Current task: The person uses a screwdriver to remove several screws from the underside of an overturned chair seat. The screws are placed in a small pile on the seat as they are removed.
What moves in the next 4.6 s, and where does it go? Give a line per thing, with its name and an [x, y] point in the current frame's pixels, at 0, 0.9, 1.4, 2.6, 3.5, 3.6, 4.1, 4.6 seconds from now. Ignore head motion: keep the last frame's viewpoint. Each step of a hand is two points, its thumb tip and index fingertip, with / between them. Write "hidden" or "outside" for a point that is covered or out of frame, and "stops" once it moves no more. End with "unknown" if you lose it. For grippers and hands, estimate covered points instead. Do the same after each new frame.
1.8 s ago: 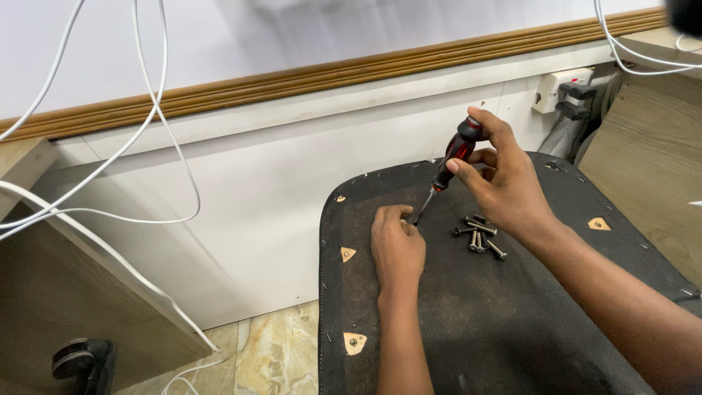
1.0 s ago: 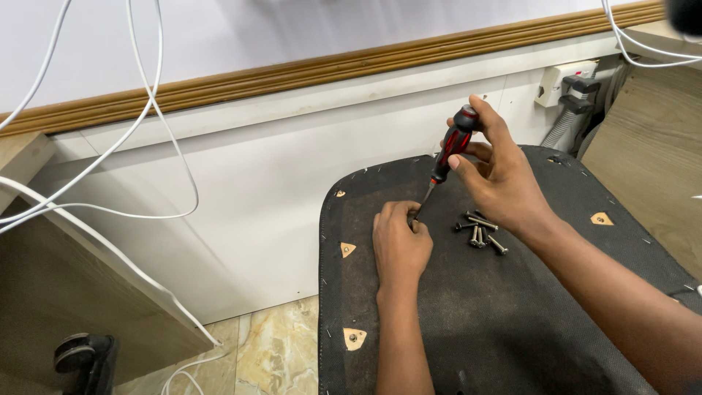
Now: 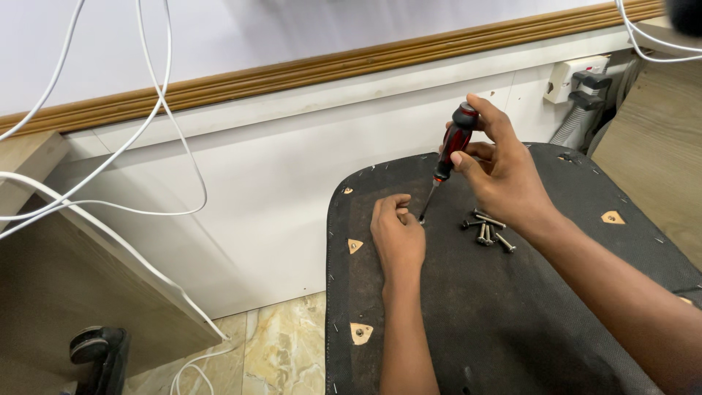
right hand: [455, 157]/[469, 95] [456, 155]/[475, 96] [453, 152]/[476, 94] [458, 157]/[485, 101] [452, 155]/[478, 94] [455, 153]/[479, 94] [457, 156]/[482, 101] [463, 156]/[486, 103]

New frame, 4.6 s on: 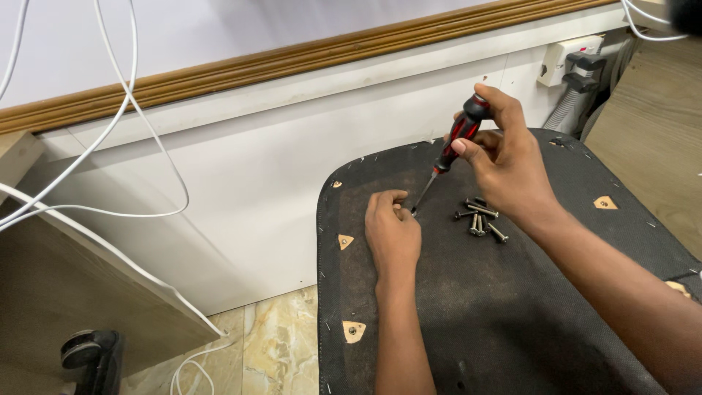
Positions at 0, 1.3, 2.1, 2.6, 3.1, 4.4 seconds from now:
red and black screwdriver: [451, 149] [445, 151] [438, 147] [439, 146] [441, 147] [434, 149]
left hand: [398, 213]/[403, 197] [419, 211]/[415, 201] [417, 209]/[412, 200] [417, 209]/[413, 201] [412, 214]/[414, 197] [394, 211]/[395, 194]
right hand: [458, 146]/[480, 90] [448, 147]/[467, 88] [438, 148]/[459, 84] [442, 151]/[461, 91] [441, 145]/[461, 85] [432, 153]/[454, 84]

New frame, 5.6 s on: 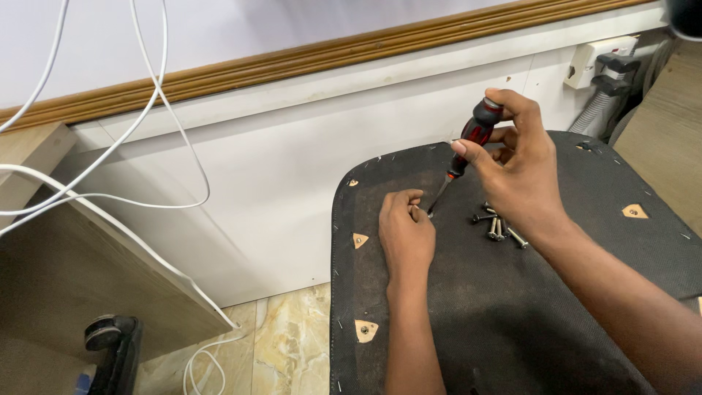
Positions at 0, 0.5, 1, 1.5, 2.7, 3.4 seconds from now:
left hand: [413, 210]/[417, 196] [416, 210]/[420, 197] [417, 210]/[420, 197] [421, 211]/[424, 197] [424, 214]/[429, 197] [442, 212]/[439, 203]
right hand: [459, 147]/[490, 94] [466, 150]/[491, 93] [458, 153]/[488, 99] [462, 158]/[491, 95] [475, 137]/[518, 90] [451, 138]/[481, 83]

